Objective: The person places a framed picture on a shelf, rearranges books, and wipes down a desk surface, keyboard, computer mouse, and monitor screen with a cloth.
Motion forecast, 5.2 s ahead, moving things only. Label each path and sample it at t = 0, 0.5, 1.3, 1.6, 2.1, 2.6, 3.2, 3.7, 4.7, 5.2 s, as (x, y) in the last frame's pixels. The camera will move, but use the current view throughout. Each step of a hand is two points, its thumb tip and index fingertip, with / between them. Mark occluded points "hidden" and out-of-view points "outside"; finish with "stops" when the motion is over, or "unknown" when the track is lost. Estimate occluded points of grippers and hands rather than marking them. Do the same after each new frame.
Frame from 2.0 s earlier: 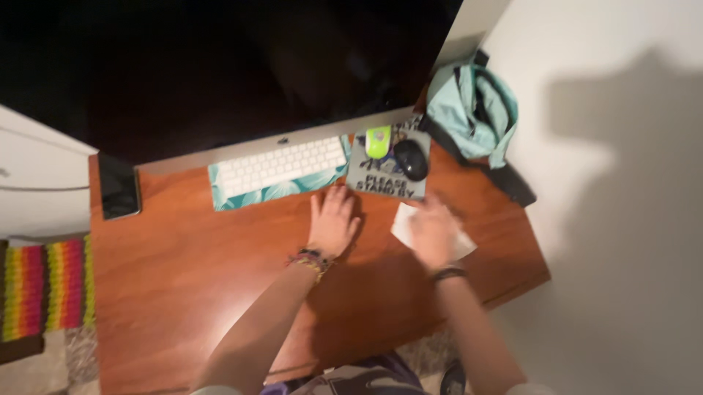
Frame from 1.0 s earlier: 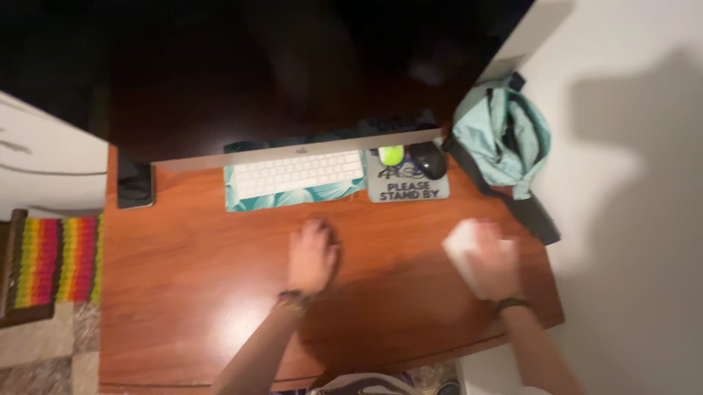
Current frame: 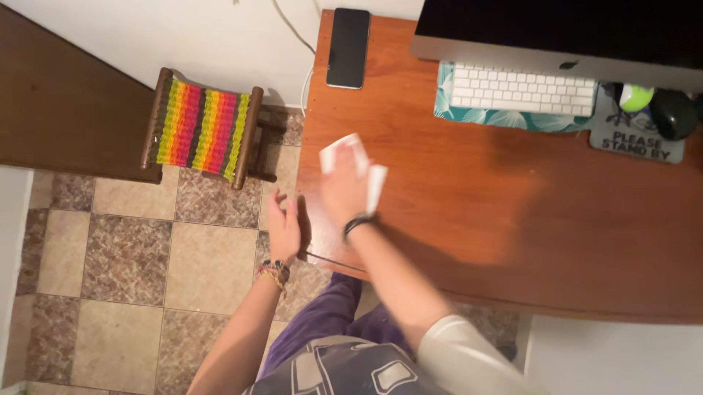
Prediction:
white cleaning cloth: (353, 176) (383, 256) outside outside (546, 300) (319, 274) (532, 260) (327, 236) (413, 69) (345, 94)
black smartphone: (348, 48) (348, 48) (348, 48) (348, 48) (348, 48) (348, 48) (348, 48) (348, 48) (335, 54) (317, 15)
left hand: (288, 199)/(274, 187) (338, 202)/(320, 184) (415, 244)/(405, 223) (402, 250)/(400, 239) (347, 259)/(348, 255) (256, 239)/(262, 233) (274, 202)/(287, 202) (324, 142)/(314, 133) (356, 65)/(325, 41) (343, 31)/(304, 10)
right hand: (332, 171)/(346, 147) (359, 263)/(359, 234) (689, 305)/outside outside (517, 291)/(540, 267) (303, 273)/(303, 242) (515, 251)/(531, 232) (312, 246)/(309, 222) (392, 66)/(410, 39) (298, 94)/(303, 65)

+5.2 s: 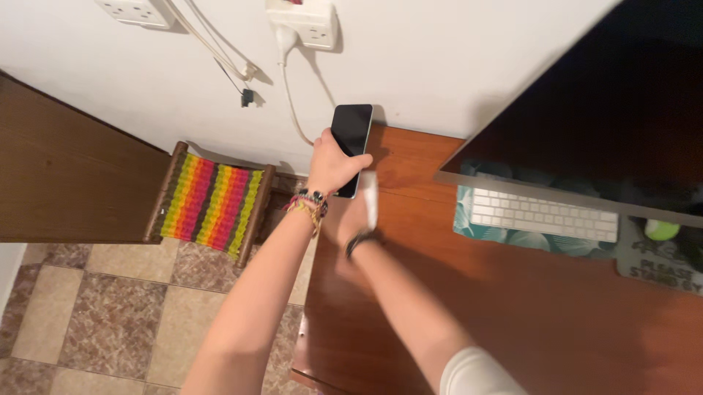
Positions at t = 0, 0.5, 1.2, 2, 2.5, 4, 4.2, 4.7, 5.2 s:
white cleaning cloth: (367, 202) (372, 290) (553, 323) outside outside (568, 87) (642, 116) outside (471, 167)
black smartphone: (349, 148) (377, 156) (402, 180) stops
left hand: (374, 162)/(334, 134) (399, 174)/(357, 147) (369, 211)/(352, 188) (374, 302)/(372, 286) (484, 86)/(498, 62) (479, 135)/(451, 163) (442, 138)/(429, 160) (426, 169)/(427, 168) (402, 188)/(423, 188)
right hand: (319, 200)/(327, 172) (335, 302)/(335, 302) (525, 302)/(555, 290) outside/(526, 380) outside (521, 130)/(543, 81) (581, 145)/(625, 107) outside (459, 189)/(445, 164)

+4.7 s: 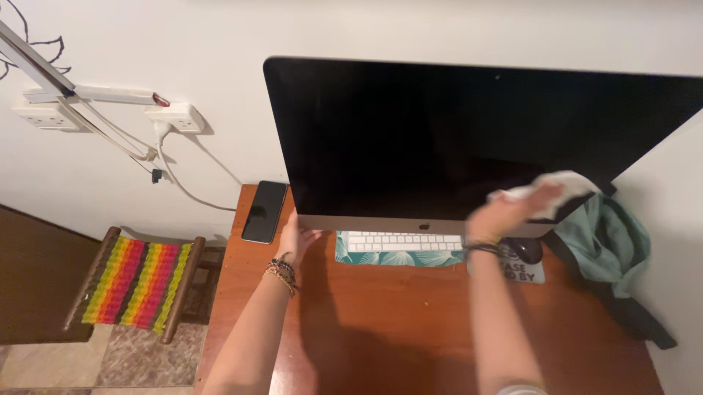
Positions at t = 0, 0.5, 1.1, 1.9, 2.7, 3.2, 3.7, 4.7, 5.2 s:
white cleaning cloth: (552, 192) (311, 196) (388, 222) (460, 248) (419, 243) (327, 226) (341, 19) (335, 273) (426, 334)
left hand: (295, 207)/(305, 209) (291, 229)/(307, 226) (289, 223)/(305, 217) (298, 224)/(313, 223) (261, 235)/(286, 233) (224, 247)/(256, 241) (167, 246)/(212, 232) (294, 268)/(296, 257) (399, 306)/(392, 307)
right hand: (505, 193)/(553, 184) (309, 214)/(288, 195) (599, 213)/(597, 203) (484, 241)/(479, 239) (429, 245)/(423, 234) (343, 221)/(345, 207) (295, 51)/(302, 25) (354, 284)/(347, 271) (474, 328)/(468, 298)

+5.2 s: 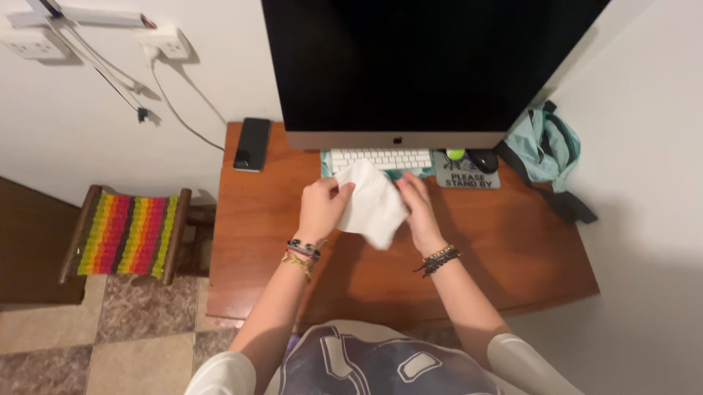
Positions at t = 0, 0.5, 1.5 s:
white cleaning cloth: (370, 203) (382, 204) (376, 235)
left hand: (349, 188)/(344, 191) (384, 190)/(373, 197) (380, 239)/(373, 221)
right hand: (401, 181)/(401, 171) (395, 217)/(395, 194) (401, 235)/(400, 222)

